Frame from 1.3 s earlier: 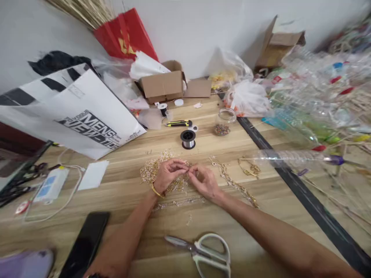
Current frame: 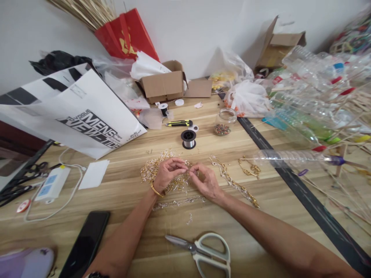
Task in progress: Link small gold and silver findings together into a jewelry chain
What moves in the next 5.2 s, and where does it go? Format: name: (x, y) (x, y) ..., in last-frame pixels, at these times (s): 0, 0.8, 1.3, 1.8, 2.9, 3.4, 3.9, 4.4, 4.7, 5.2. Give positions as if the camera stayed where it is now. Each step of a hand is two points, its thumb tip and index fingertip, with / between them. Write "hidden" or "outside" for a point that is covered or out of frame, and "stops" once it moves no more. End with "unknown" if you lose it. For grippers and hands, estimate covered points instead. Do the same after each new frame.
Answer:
left hand: (187, 171)/(185, 163) (188, 173)/(186, 165) (188, 172)/(186, 164) (188, 173)/(186, 165) (188, 173)/(187, 166) (187, 173)/(188, 168) (188, 173)/(187, 171) stops

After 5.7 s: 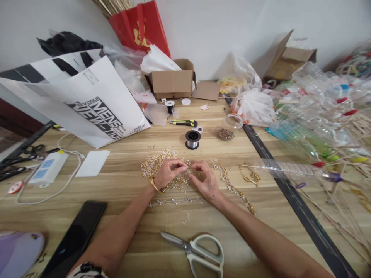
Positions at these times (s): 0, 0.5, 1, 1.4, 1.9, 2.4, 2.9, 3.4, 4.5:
short gold and silver chain piece: (189, 170) (191, 171) (197, 165) (199, 162) (195, 167) stops
left hand: (188, 168)/(188, 170) (190, 170)/(189, 172) (185, 166)/(186, 168) (176, 156)/(177, 159) (174, 160)/(174, 160) (177, 167)/(176, 167) (176, 169)/(178, 172) (180, 166)/(180, 168) (184, 163)/(183, 166)
right hand: (191, 174)/(191, 169) (192, 172)/(190, 172) (198, 165)/(198, 166) (199, 162)/(200, 165) (197, 170)/(196, 168) (195, 170)/(194, 172) stops

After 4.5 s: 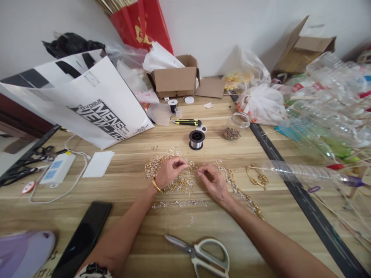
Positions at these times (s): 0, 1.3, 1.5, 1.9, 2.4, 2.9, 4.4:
small metal jewelry finding: (187, 166) (194, 172) (194, 172) hidden hidden hidden hidden
left hand: (188, 165)/(187, 168) (196, 174)/(194, 173) stops

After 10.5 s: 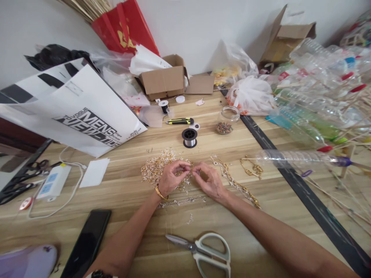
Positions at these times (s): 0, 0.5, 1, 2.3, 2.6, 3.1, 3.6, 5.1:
short gold and silver chain piece: (192, 170) (200, 162) (204, 162) (207, 157) (208, 156) (201, 162) (190, 174) (189, 175)
small metal jewelry finding: hidden hidden hidden hidden hidden (193, 165) (188, 172) (188, 173)
left hand: (190, 173)/(191, 167) (188, 169)/(191, 169) (198, 176)/(200, 178) (211, 172)/(210, 172) (211, 171)/(210, 172) (195, 166)/(194, 168) (189, 173)/(188, 177) (190, 174)/(188, 177)
right hand: (194, 173)/(193, 175) (201, 162)/(201, 166) (207, 158)/(207, 161) (208, 156)/(209, 160) (209, 155)/(210, 159) (202, 163)/(201, 165) (192, 178)/(190, 180) (192, 179)/(191, 181)

